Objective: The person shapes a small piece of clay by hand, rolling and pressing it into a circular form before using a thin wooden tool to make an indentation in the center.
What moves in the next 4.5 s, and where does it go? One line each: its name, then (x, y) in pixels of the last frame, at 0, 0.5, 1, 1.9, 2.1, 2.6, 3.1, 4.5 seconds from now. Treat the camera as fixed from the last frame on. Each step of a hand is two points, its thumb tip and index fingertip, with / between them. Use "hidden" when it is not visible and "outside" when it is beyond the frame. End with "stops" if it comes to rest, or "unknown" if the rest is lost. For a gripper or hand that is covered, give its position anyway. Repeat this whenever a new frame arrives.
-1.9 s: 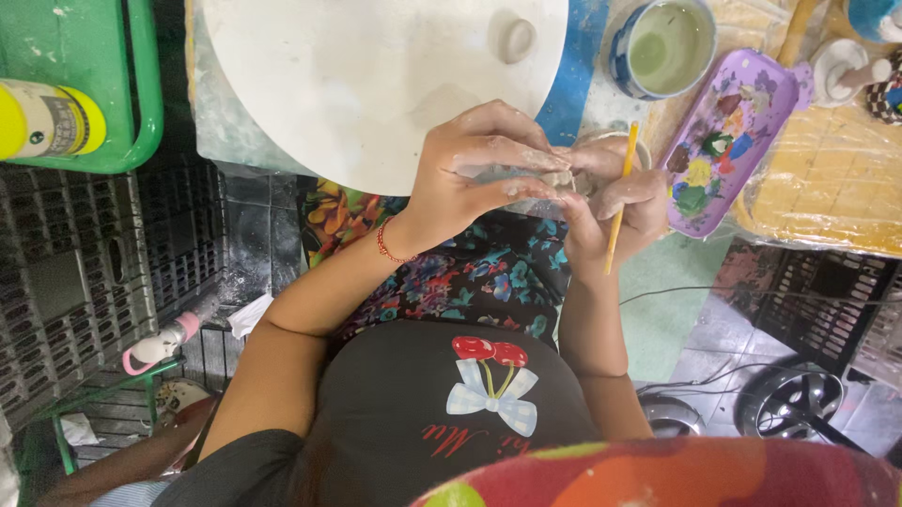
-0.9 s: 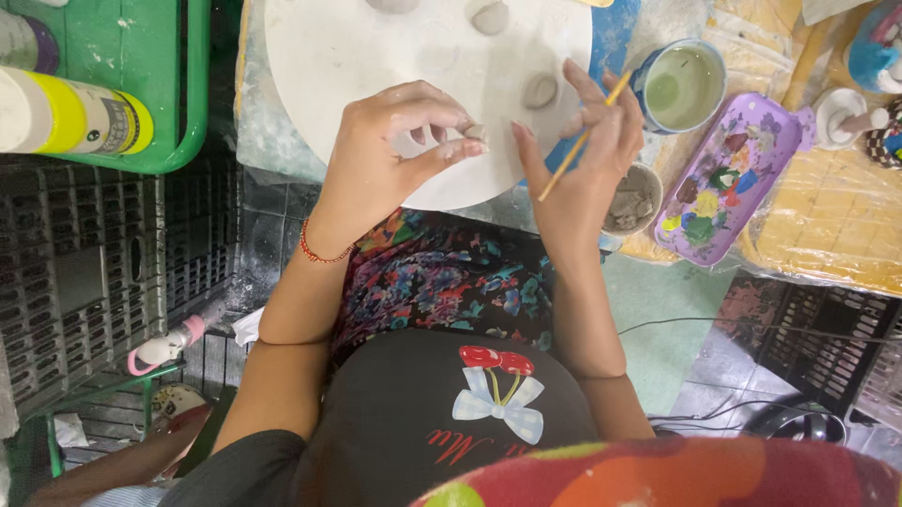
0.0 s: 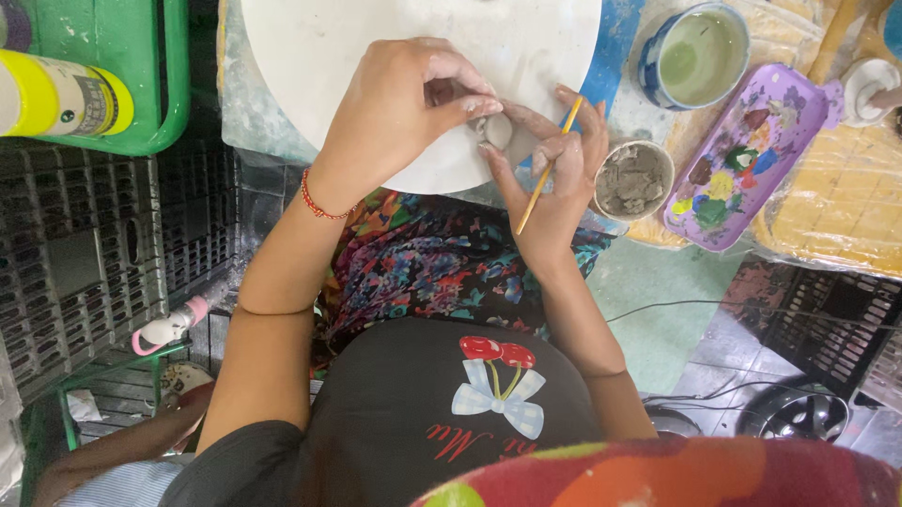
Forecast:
thin wooden tool: (550, 163) (559, 165) (576, 169) (520, 212) (508, 214) (496, 205) (537, 206) (501, 215)
small flattened clay piece: (483, 118) (483, 120) hidden hidden hidden hidden (463, 144) hidden
left hand: (490, 106)/(485, 91) (483, 136)/(480, 103) (451, 144)/(459, 113) (461, 206)/(458, 146) (462, 205)/(459, 154) (459, 194)/(459, 162) (453, 196)/(431, 128) (459, 193)/(442, 127)
right hand: (487, 143)/(538, 164) (498, 143)/(547, 165) (527, 149)/(555, 145) (492, 198)/(495, 195) (477, 212)/(489, 196) (458, 216)/(487, 194) (514, 208)/(523, 192) (468, 199)/(496, 205)

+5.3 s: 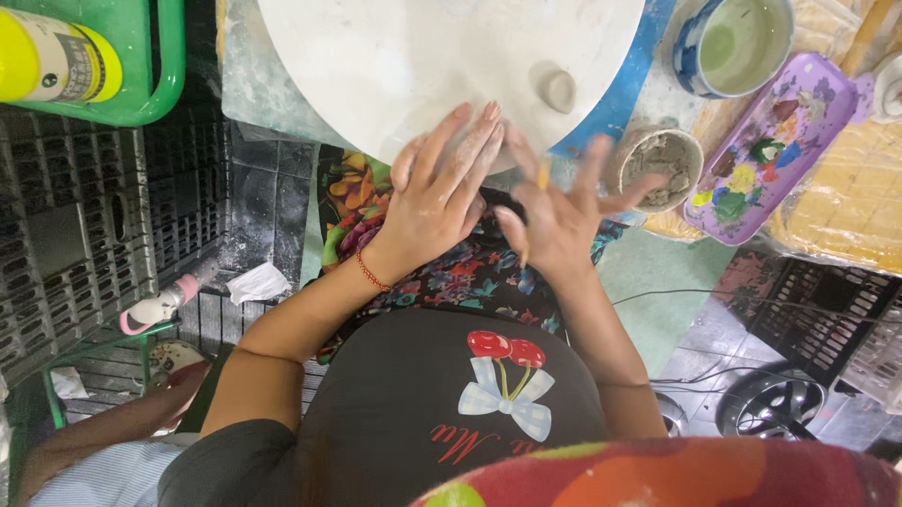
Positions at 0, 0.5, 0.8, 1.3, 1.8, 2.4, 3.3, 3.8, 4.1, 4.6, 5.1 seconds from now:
thin wooden tool: (534, 211) (529, 203) (526, 203) (569, 186) (571, 173) (587, 201) (402, 2) stops
small flattened clay piece: hidden hidden (489, 132) (511, 133) (508, 137) (487, 181) (429, 186) (498, 206) (533, 229) (553, 228) (558, 208)
left hand: (472, 188)/(494, 131) (465, 181)/(479, 135) (465, 182)/(471, 137) (457, 185)/(462, 148) (451, 197)/(406, 112) (433, 85)/(539, 27) (299, 138)/outside (444, 176)/(498, 49) (525, 251)/(534, 215) (540, 231)/(547, 206) (541, 218)/(538, 197)
right hand: (496, 203)/(527, 195) (493, 200)/(524, 195) (488, 196)/(526, 199) (513, 172)/(541, 139) (500, 146)/(555, 169) (487, 206)/(559, 195) (495, 144)/(522, 107) (492, 222)/(516, 202) (526, 236)/(554, 220) (543, 234)/(561, 218) (578, 201)/(556, 187)

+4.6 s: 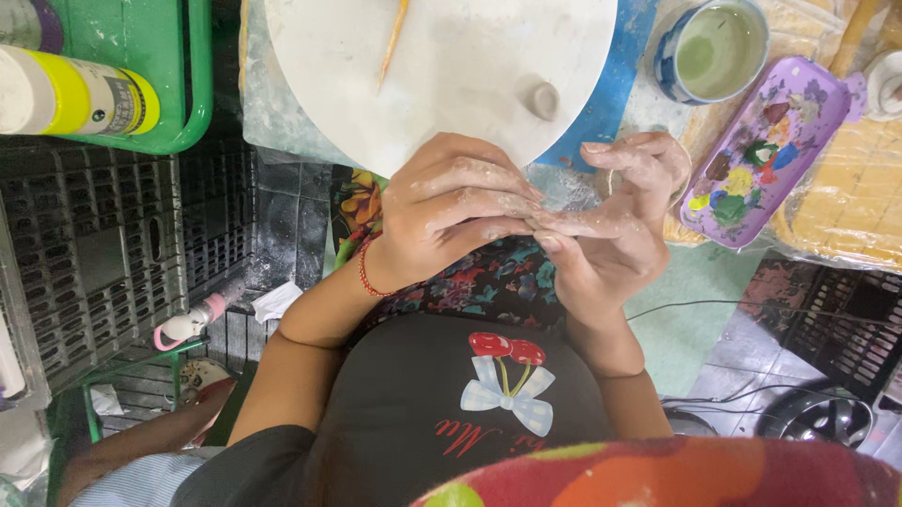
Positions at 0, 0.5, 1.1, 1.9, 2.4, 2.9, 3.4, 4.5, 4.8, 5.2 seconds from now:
small flattened clay piece: (537, 225) (541, 207) (536, 187) (505, 195) (522, 208) (539, 221) (556, 233) (635, 243) (639, 234) (606, 183)
left hand: (526, 229)/(529, 204) (527, 217)/(522, 197) (524, 204)/(518, 187) (458, 54)/(577, 20) (447, 122)/(488, 43) (436, 114)/(479, 25) (440, 95)/(507, 27) (606, 263)/(615, 200) (609, 240)/(619, 221) (579, 192)/(585, 176)
right hand: (529, 231)/(545, 216) (557, 198)/(539, 187) (535, 203)/(544, 198) (701, 225)/(676, 150) (599, 103)/(519, 75) (589, 188)/(548, 101) (701, 143)/(609, 123) (838, 209)/(756, 147) (830, 216)/(775, 163) (597, 196)/(616, 177)

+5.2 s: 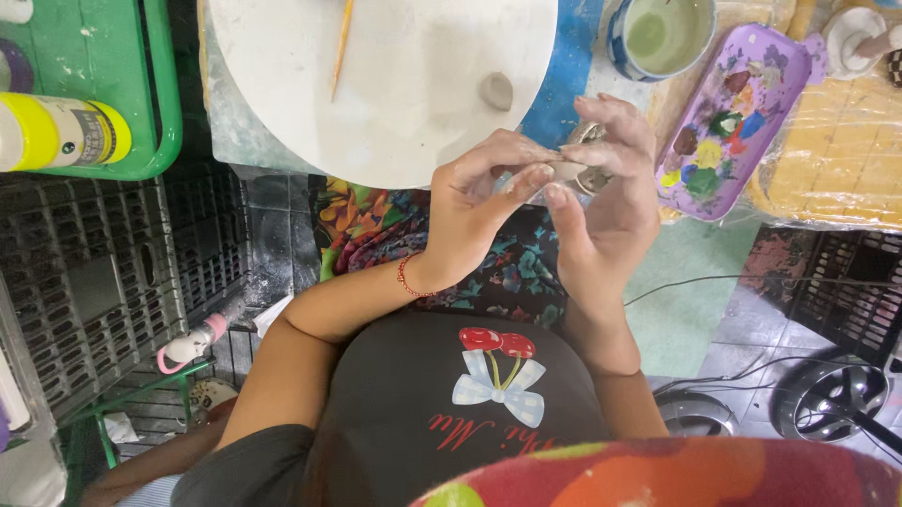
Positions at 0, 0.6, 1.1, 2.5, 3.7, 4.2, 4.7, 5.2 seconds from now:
small flattened clay piece: (564, 169) (488, 212) hidden hidden (534, 251) (528, 252) (522, 253) (490, 237)
left hand: (541, 180)/(546, 164) (495, 66)/(596, 33) (452, 109)/(526, 52) (518, 166)/(536, 59) (490, 114)/(555, 71) (451, 107)/(524, 54) (459, 118)/(521, 64) (463, 77)/(520, 19)
right hand: (554, 182)/(570, 162) (587, 291)/(552, 224) (566, 137)/(534, 85) (589, 195)/(627, 103) (708, 175)/(616, 195) (663, 131)/(688, 127) (665, 126)/(613, 159) (723, 190)/(657, 207)

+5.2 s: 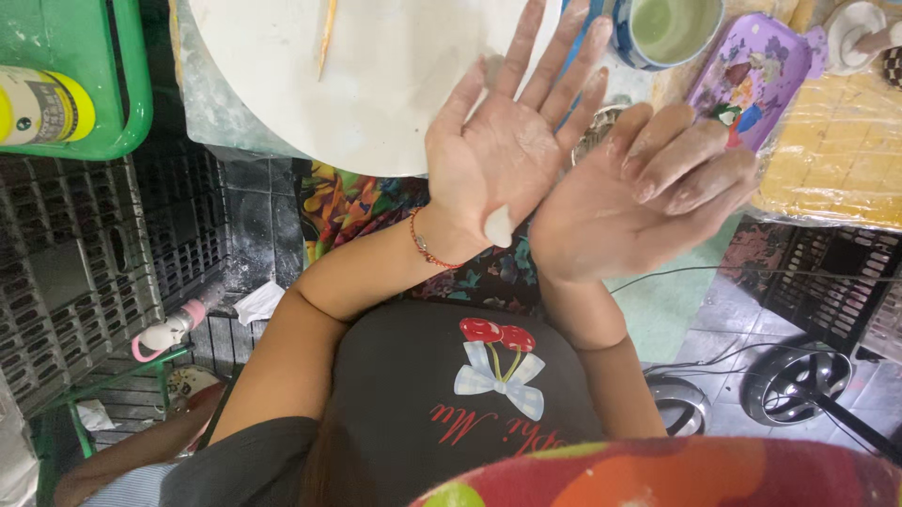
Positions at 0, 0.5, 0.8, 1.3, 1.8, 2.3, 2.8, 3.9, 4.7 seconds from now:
small flattened clay piece: (498, 225) (544, 168) (563, 84) (524, 60) (516, 66) (521, 65) (513, 67) (514, 69) (525, 72)
egg-shaped clay lump: (507, 72) (507, 72) (507, 72) (507, 81) (510, 90) (508, 86) (504, 86) (502, 85) (510, 81)
round white turntable: (371, 25) (371, 25) (371, 25) (371, 25) (388, 16) (395, 12) stops
left hand: (478, 54)/outside (399, 30)/outside (494, 97)/(475, 29) (498, 107)/(504, 39) (507, 123)/(501, 40) (491, 84)/(493, 37) (484, 70)/(505, 57) (501, 97)/(505, 56) (501, 92)/(499, 37)
right hand: (747, 185)/(678, 200) (546, 184)/(539, 164) (589, 84)/(588, 83) (544, 63)/(549, 57) (536, 64)/(545, 61) (542, 65)/(552, 62) (534, 67)/(547, 67) (535, 69)/(551, 74) (534, 72)/(556, 59)

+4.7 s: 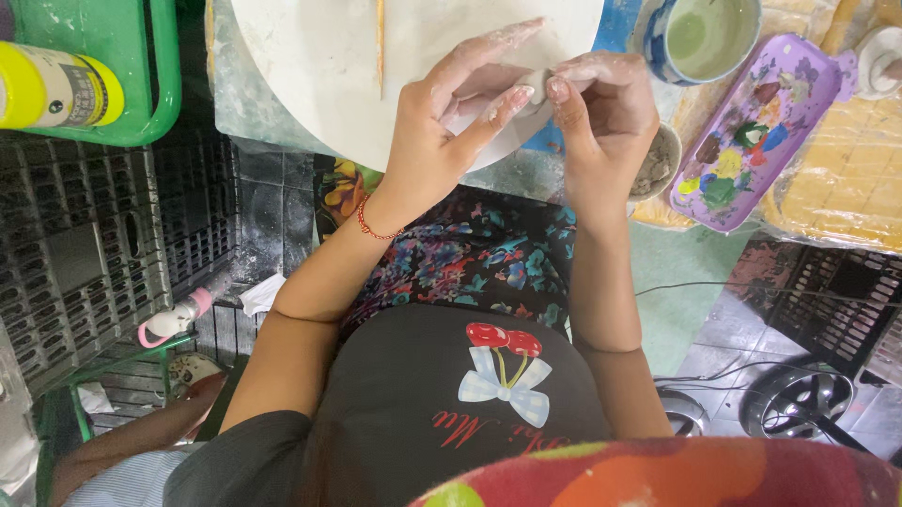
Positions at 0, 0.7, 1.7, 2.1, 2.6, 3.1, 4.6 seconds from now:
small flattened clay piece: (544, 82) (539, 81) (587, 59) (558, 40) (578, 86) (644, 118) outside
egg-shaped clay lump: (530, 92) (528, 98) (532, 81) (527, 78) (533, 85) (488, 81) (488, 81)
left hand: (520, 102)/(520, 47) (523, 99)/(524, 46) (525, 110)/(529, 61) (517, 103)/(521, 58) (541, 108)/(556, 63) (546, 102)/(549, 38) (468, 56)/outside
right hand: (553, 82)/(576, 70) (535, 101)/(557, 74) (600, 67)/(612, 72) (568, 60)/(585, 60) (581, 101)/(599, 91) (651, 131)/(674, 117) (535, 12)/outside

